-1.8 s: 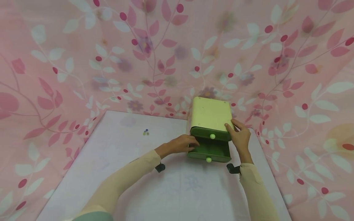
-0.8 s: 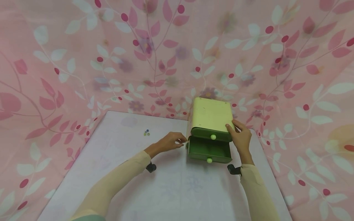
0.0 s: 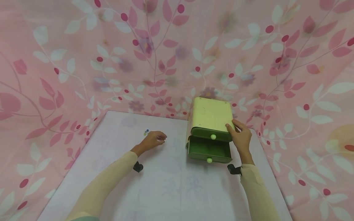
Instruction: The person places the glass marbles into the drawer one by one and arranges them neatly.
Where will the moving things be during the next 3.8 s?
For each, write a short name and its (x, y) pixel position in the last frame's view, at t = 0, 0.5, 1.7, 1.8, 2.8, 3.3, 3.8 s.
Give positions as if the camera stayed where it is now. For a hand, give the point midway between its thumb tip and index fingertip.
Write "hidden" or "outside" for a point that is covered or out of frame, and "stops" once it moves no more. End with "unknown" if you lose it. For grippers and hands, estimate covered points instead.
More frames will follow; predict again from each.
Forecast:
left hand: (164, 140) (154, 136) (141, 132) stops

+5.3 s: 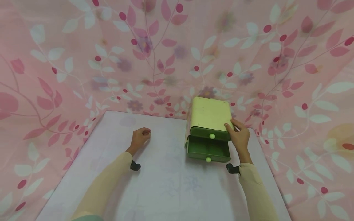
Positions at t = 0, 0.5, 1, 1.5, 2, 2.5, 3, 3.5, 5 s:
yellowish glass marble: (150, 134) (156, 134) (160, 133) (163, 132) (169, 133) (175, 136) (184, 138) (191, 141) (202, 147)
left hand: (149, 133) (154, 133) (158, 132) (162, 131) (168, 132) (176, 135) (184, 138) (190, 142) (202, 148)

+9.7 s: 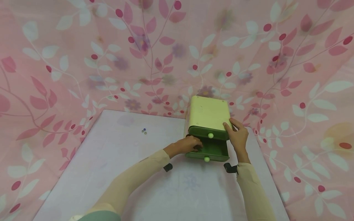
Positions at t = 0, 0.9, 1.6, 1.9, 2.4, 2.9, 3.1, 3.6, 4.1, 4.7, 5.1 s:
left hand: (199, 151) (197, 149) (190, 147) (184, 145) (170, 146) (160, 146) (158, 145) (150, 139) (146, 136) (143, 132) (144, 131)

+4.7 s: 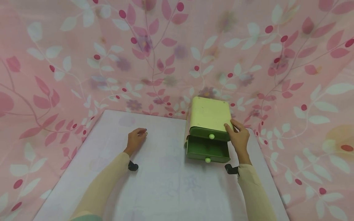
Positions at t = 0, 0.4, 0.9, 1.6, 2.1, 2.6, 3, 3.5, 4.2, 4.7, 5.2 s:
pale green glass marble: hidden hidden hidden hidden hidden hidden (148, 132) (152, 130) (158, 129) (161, 128) (164, 129)
left hand: (144, 133) (145, 131) (145, 132) (146, 132) (146, 132) (146, 132) (147, 132) (150, 129) (156, 127) (160, 127) (163, 128)

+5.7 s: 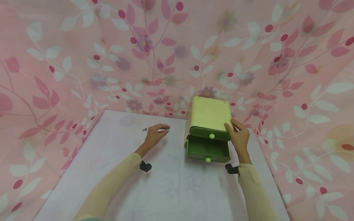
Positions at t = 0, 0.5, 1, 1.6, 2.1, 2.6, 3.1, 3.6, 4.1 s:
pale green glass marble: (168, 131) (174, 134) (179, 136) (186, 140) (192, 143) (197, 145) (201, 147) (204, 147) (205, 147)
left hand: (167, 130) (173, 133) (179, 136) (186, 139) (193, 142) (197, 145) (201, 146) (204, 148) (205, 148)

